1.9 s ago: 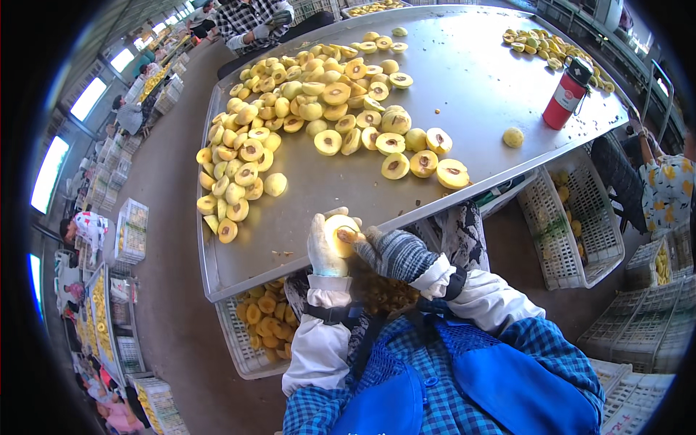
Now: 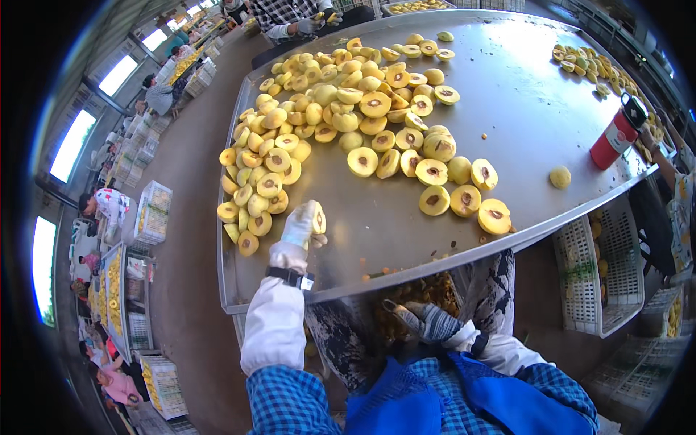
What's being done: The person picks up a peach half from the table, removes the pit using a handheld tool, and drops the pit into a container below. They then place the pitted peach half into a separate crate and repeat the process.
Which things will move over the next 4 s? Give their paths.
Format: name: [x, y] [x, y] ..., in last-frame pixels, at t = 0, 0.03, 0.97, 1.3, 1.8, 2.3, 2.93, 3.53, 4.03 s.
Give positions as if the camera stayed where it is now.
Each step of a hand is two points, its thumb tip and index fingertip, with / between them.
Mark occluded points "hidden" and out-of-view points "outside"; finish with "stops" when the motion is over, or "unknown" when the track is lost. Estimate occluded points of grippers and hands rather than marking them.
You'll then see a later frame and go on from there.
pitting tool: [396, 309] [395, 305] [374, 288] [377, 290] [385, 298] [391, 301] [395, 319] [404, 311] [411, 304]
yellow peach half: [316, 220] [318, 222] [365, 281] [372, 287] [383, 289] [390, 293] [317, 317] hidden hidden
yellow peach half: [290, 171] [290, 171] [290, 171] [290, 171] [290, 171] [290, 171] [290, 171] [292, 171] [351, 206]
left hand: [316, 207]/[312, 205] [308, 205]/[317, 205] [336, 264]/[363, 254] [343, 274]/[364, 261] [361, 264]/[381, 265] [376, 268]/[391, 277] [304, 299]/[310, 303] [296, 166]/[280, 156] [353, 194]/[345, 185]
right hand: [402, 314]/[397, 312] [401, 311]/[398, 309] [375, 299]/[376, 292] [377, 298]/[378, 297] [389, 302]/[384, 308] [396, 316]/[384, 304] [396, 311]/[391, 335] [402, 312]/[400, 318] [413, 308]/[409, 312]

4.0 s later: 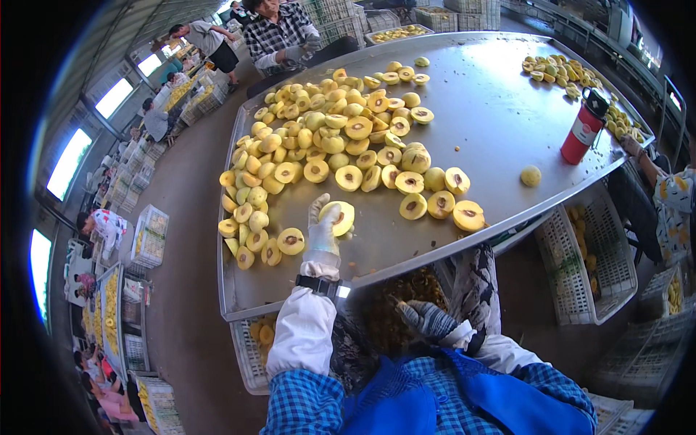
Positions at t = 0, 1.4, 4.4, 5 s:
pitting tool: [398, 303] [383, 282] [380, 270] [382, 292]
yellow peach half: [338, 217] [374, 270] hidden hidden
yellow peach half: [290, 240] [290, 240] [367, 288] [361, 294]
left hand: [339, 207]/[333, 200] [346, 253]/[372, 251] [340, 263]/[363, 262] [329, 277]/[348, 265]
right hand: [401, 305]/[398, 312] [384, 296]/[380, 287] [373, 280]/[372, 267] [384, 302]/[390, 299]

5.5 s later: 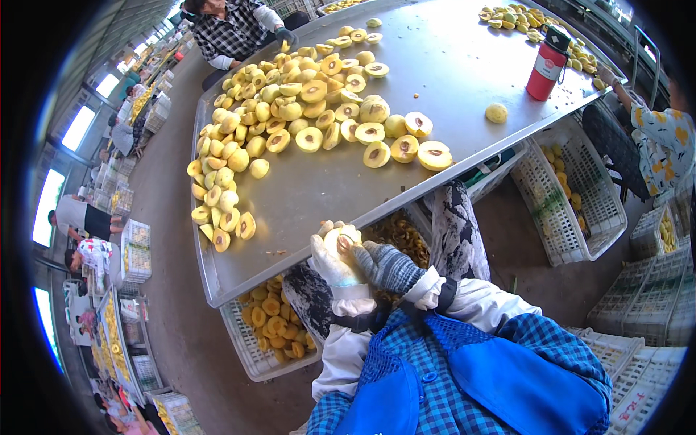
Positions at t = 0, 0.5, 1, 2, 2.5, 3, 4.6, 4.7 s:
pitting tool: [350, 244] [359, 247] [370, 268] [346, 240] [334, 225] [338, 239] [368, 276] [391, 265]
yellow peach half: [341, 244] [353, 241] [374, 252] hidden hidden hidden hidden hidden
yellow peach half: [259, 169] [259, 169] [259, 169] [259, 171] [287, 211] [325, 238] [321, 273] hidden
left hand: [310, 236]/[327, 221] [324, 230]/[340, 220] [353, 232]/[372, 235] [272, 168]/[256, 165] [260, 199]/[291, 191] [294, 225]/[322, 216] [293, 250]/[318, 255] [285, 274]/[286, 282]
right hand: [352, 251]/[359, 252] [363, 253]/[360, 261] [379, 273]/[369, 278] [380, 277]/[377, 277] [340, 235]/[344, 227] [337, 241]/[350, 240] [371, 275]/[377, 292] [392, 274]/[386, 269]

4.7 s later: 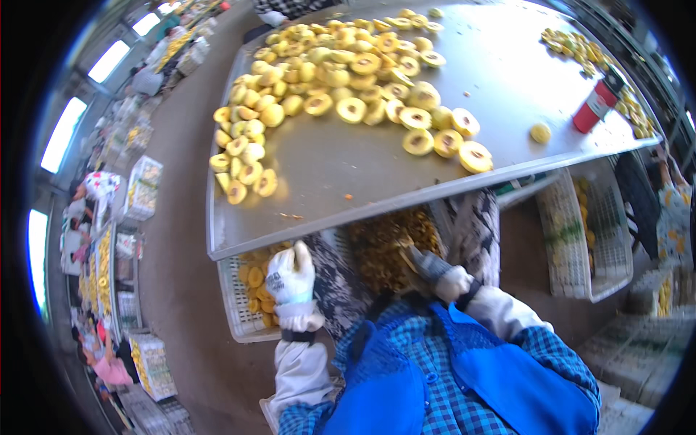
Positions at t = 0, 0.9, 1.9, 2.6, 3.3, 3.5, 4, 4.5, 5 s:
pitting tool: [408, 257] [369, 208] [382, 226] [392, 223] [390, 244] [396, 258] [398, 258] [399, 258] [384, 261]
yellow peach half: [265, 183] [320, 186] [374, 218] [368, 226] [375, 238] [386, 253] [399, 242] hidden hidden
yellow peach half: [250, 173] [250, 173] [250, 173] [250, 173] [250, 173] [250, 173] [250, 173] [250, 173] [283, 175]
left hand: [300, 243]/[298, 252] [301, 169]/[322, 172] [349, 192]/[369, 191] [338, 206]/[364, 197] [350, 210]/[381, 214] [386, 216]/[402, 237] [394, 225]/[403, 229] [277, 233]/[256, 223] [284, 174]/[268, 159]
right hand: [407, 267]/[401, 260] [375, 219]/[369, 212] [383, 230]/[382, 236] [394, 228]/[401, 227] [390, 244]/[393, 240] [399, 258]/[399, 266] [396, 262]/[396, 272] [401, 252]/[405, 270] [387, 259]/[393, 277]

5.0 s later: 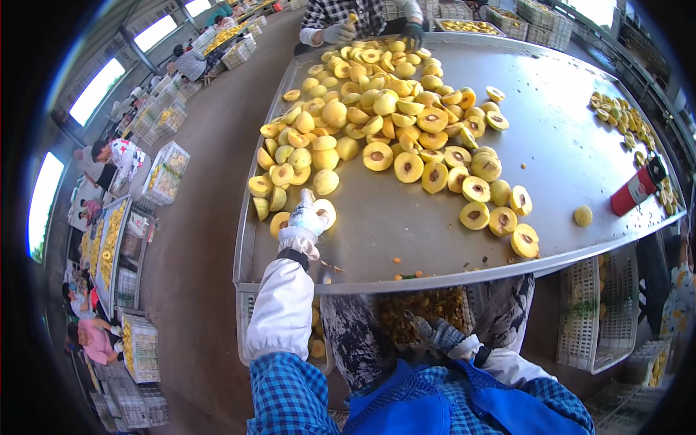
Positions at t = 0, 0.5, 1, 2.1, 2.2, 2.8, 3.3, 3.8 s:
pitting tool: [413, 321] [410, 275] [410, 283] [424, 331] [422, 343] [425, 320] [420, 317] [417, 275]
yellow peach half: [322, 213] [386, 263] [403, 277] [434, 317] [431, 322] hidden hidden hidden
yellow peach half: [377, 156] [377, 156] [377, 156] [377, 156] [377, 156] [377, 156] [386, 158] [366, 243]
left hand: [324, 213]/[308, 193] [359, 238]/[383, 234] [383, 255]/[394, 246] [427, 298]/[435, 301] [419, 297]/[433, 303] [292, 267]/[272, 253] [388, 159]/[372, 146] [332, 217]/[370, 212]
right hand: [418, 320]/[419, 336] [408, 294]/[407, 272] [411, 290]/[407, 289] [430, 342]/[418, 335] [429, 332]/[419, 347] [422, 321]/[418, 328] [420, 326]/[415, 317] [422, 284]/[424, 277]

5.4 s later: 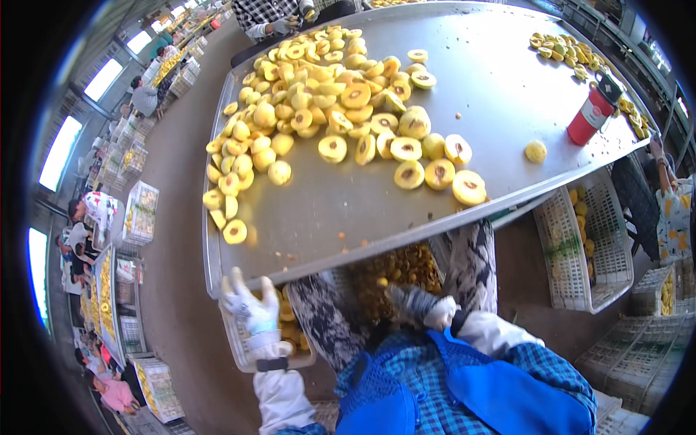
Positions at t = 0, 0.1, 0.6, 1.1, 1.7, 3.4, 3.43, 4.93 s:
pitting tool: [388, 289] [384, 293] [389, 276] [362, 253] [368, 263] [375, 277] [377, 278] [373, 309]
yellow peach half: [333, 149] [333, 149] [328, 167] [346, 248] [357, 260] [371, 267] [373, 268] [370, 289]
left hand: [263, 273]/[245, 264] [279, 219]/[255, 205] [326, 157]/[320, 153] [318, 233]/[337, 219] [332, 252]/[341, 235] [350, 249]/[366, 243] [352, 247]/[367, 243] [363, 267]/[375, 274]
right hand: [381, 292]/[386, 310] [383, 292]/[389, 311] [387, 280]/[394, 275] [366, 263]/[367, 258] [370, 272]/[367, 261] [379, 279]/[381, 288] [380, 279]/[382, 286] [370, 307]/[377, 326]

